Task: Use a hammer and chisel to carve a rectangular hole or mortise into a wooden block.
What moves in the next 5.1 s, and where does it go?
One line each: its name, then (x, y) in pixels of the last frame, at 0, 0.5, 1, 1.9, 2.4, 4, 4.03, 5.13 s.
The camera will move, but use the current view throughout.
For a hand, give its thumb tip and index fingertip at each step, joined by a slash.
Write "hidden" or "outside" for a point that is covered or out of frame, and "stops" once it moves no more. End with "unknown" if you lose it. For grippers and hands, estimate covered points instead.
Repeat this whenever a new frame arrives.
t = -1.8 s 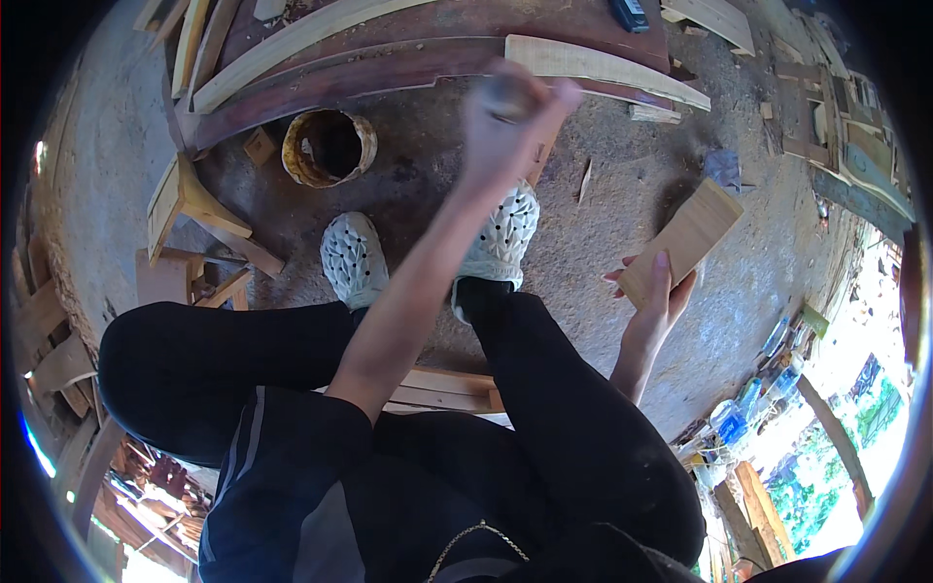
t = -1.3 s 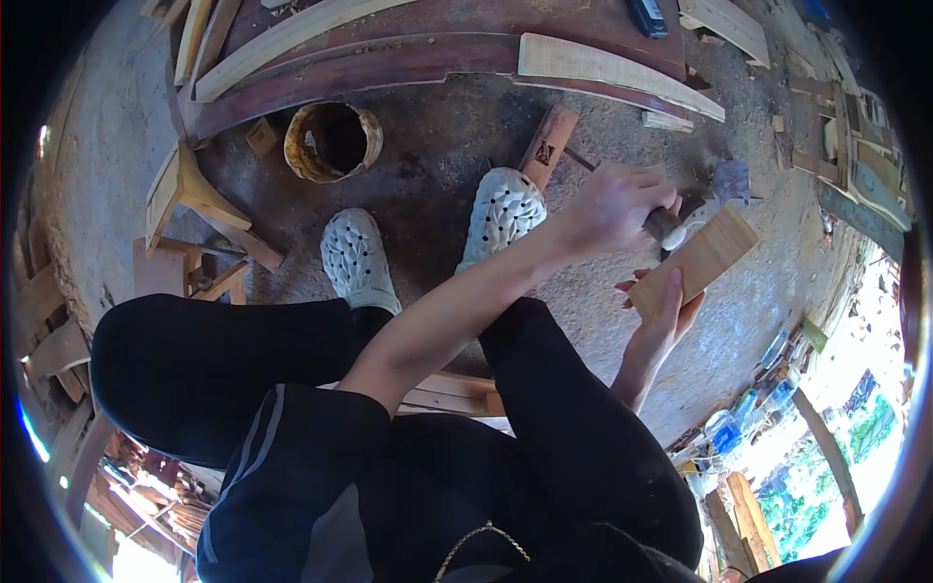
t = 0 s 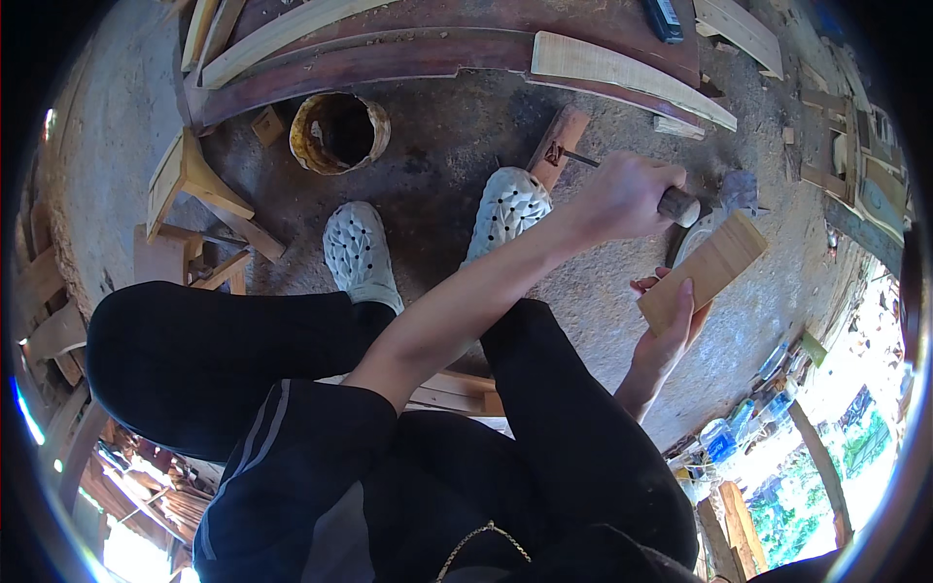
chisel with dark handle: (671, 204) (669, 202) (668, 205) (666, 198) (670, 193) (678, 199) (676, 191) (663, 224)
light wooden block mallet: (704, 271) (724, 272) (718, 271) (813, 375) (729, 237) (772, 313) (779, 327) (735, 300)
left hand: (671, 209)/(673, 194) (662, 205)/(669, 192) (665, 209)/(670, 196) (667, 196)/(662, 190) (674, 197)/(667, 191) (676, 192)/(667, 185) (678, 190)/(669, 185) (662, 228)/(659, 214)
right hand: (690, 284)/(706, 268) (707, 286)/(726, 272) (700, 286)/(718, 271) (748, 326)/(763, 304) (708, 293)/(723, 279) (730, 296)/(724, 284) (751, 313)/(742, 295) (736, 306)/(722, 289)

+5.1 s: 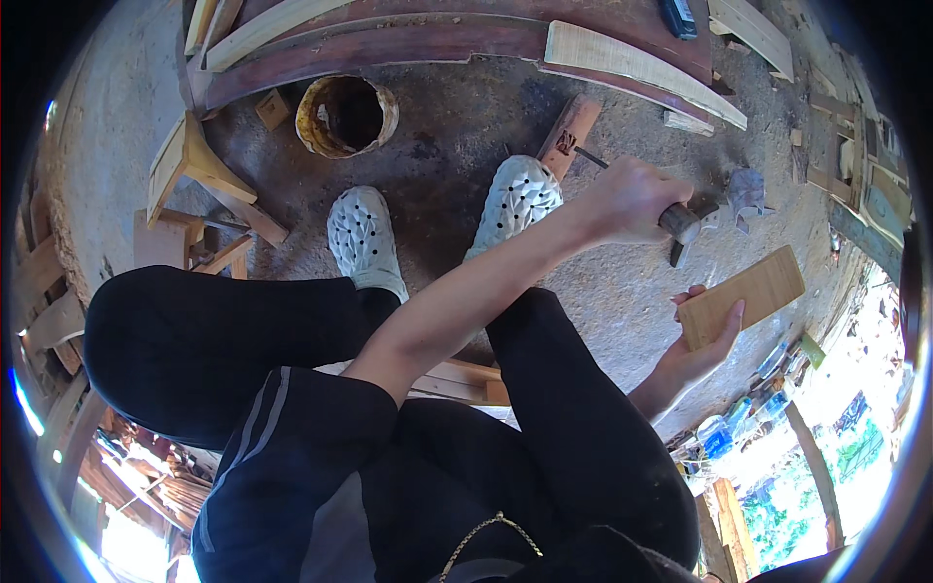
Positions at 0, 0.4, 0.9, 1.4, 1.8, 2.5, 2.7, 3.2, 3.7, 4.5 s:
chisel with dark handle: (672, 219) (673, 220) (672, 219) (674, 218) (674, 202) (670, 201) (681, 194) (675, 191) (689, 188) (571, 53)
light wooden block mallet: (741, 297) (752, 301) (752, 301) (748, 296) (794, 395) (703, 246) (798, 408) (733, 237) (769, 405) (720, 288)
left hand: (671, 222)/(668, 208) (673, 220)/(670, 210) (677, 217)/(671, 208) (676, 219)/(673, 207) (680, 203)/(672, 195) (675, 205)/(668, 192) (683, 198)/(675, 186) (679, 195)/(676, 184) (684, 191)/(672, 181) (616, 77)/(605, 89)
right hand: (742, 304)/(728, 286) (746, 305)/(746, 290) (747, 304)/(746, 289) (743, 300)/(745, 287) (769, 365)/(762, 316) (658, 281)/(698, 275) (738, 343)/(766, 320) (704, 295)/(719, 272) (736, 342)/(737, 309) (707, 298)/(700, 283)

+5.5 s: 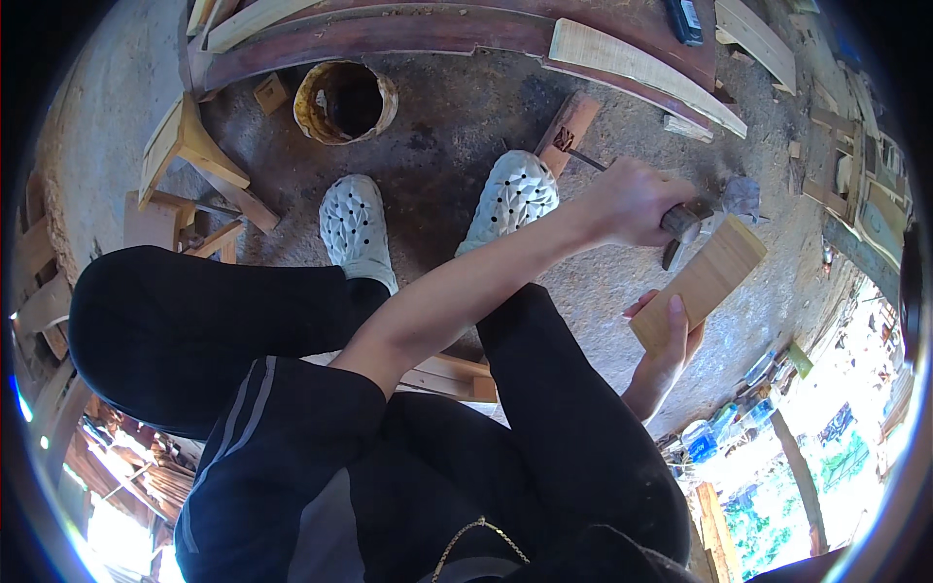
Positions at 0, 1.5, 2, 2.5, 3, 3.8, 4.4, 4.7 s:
light wooden block mallet: (700, 284) (763, 316) (702, 263) (772, 413) (724, 274) (774, 434) (782, 318) (739, 282)
right hand: (679, 298)/(681, 284) (719, 331)/(737, 303) (691, 306)/(718, 293) (739, 364)/(751, 346) (688, 313)/(704, 303) (739, 365)/(771, 350) (739, 322)/(765, 325) (697, 296)/(731, 299)

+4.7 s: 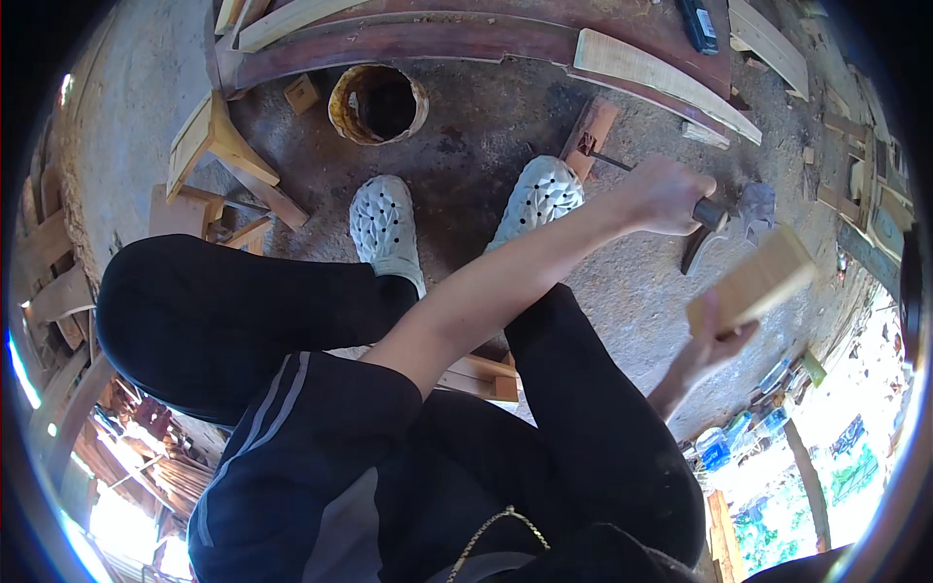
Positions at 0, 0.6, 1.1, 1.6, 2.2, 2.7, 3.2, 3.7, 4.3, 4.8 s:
chisel with dark handle: (704, 211) (702, 206) (714, 210) (640, 191) (702, 241) (693, 234) (692, 234) (694, 235) (696, 227) (692, 213)
light wooden block mallet: (752, 283) (787, 357) (760, 319) (738, 295) (748, 312) (749, 311) (748, 312) (745, 307) (775, 346) (789, 419)
left hand: (695, 213)/(688, 202) (696, 209)/(691, 198) (698, 207)/(698, 195) (686, 224)/(683, 218) (692, 239)/(697, 223) (684, 230)/(685, 217) (687, 231)/(685, 218) (685, 234)/(687, 220) (695, 221)/(687, 210) (693, 208)/(684, 200)
right hand: (712, 296)/(745, 300) (751, 341)/(762, 329) (696, 282)/(728, 297) (713, 299)/(736, 320) (722, 311)/(736, 328) (725, 311)/(737, 325) (726, 312)/(735, 323) (723, 309)/(733, 318) (741, 322)/(763, 325) (698, 299)/(731, 290)

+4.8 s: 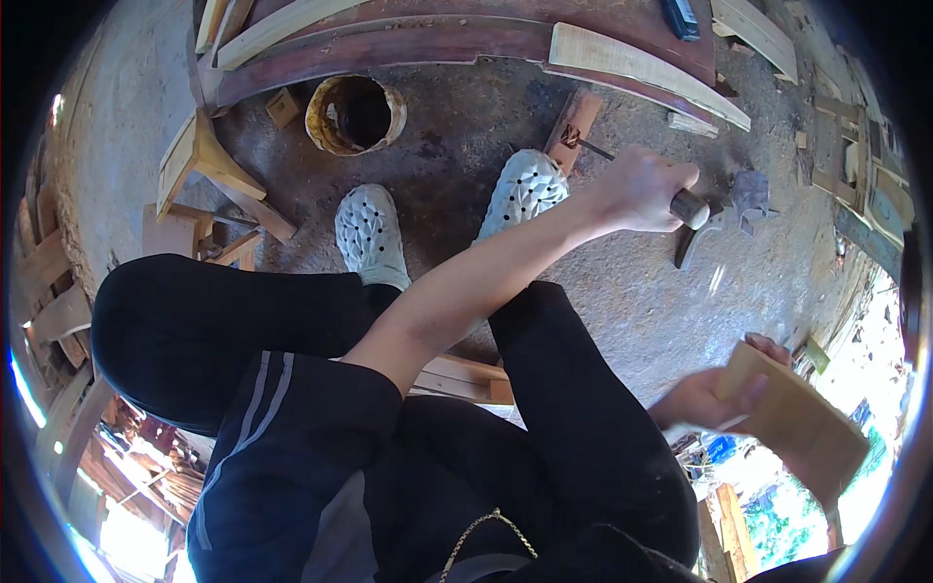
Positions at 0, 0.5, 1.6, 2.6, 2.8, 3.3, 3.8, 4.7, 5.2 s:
chisel with dark handle: (684, 206) (678, 184) (685, 192) (688, 195) (694, 199) (687, 199) (697, 203) (697, 214) (690, 203)
light wooden block mallet: (792, 417) (740, 234) (766, 331) (716, 245) (778, 348) (709, 245) (764, 331) (739, 286) (734, 279)
right hand: (692, 295)/(728, 284) (704, 290)/(745, 277) (704, 310)/(730, 286) (689, 278)/(723, 286) (718, 309)/(748, 326) (677, 276)/(723, 287) (691, 283)/(722, 298) stops

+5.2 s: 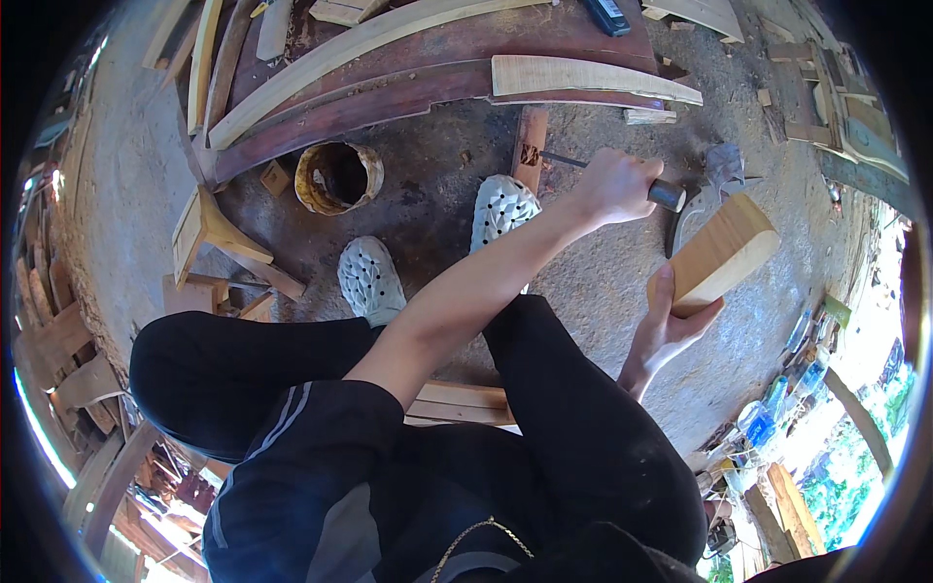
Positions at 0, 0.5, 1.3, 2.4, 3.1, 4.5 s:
chisel with dark handle: (659, 192) (634, 167) (631, 169) (672, 175) (658, 184) (641, 175)
light wooden block mallet: (714, 254) (758, 266) (800, 380) (741, 318) (731, 282) (701, 254)
left hand: (648, 193)/(643, 183) (638, 171)/(623, 166) (637, 178)/(628, 166) (655, 174)/(650, 164) (649, 185)/(644, 177) (638, 184)/(632, 167)
right hand: (671, 266)/(708, 274) (710, 279)/(748, 283) (746, 293)/(761, 266) (655, 350)/(653, 295) (707, 275)/(725, 283) (677, 261)/(703, 261)

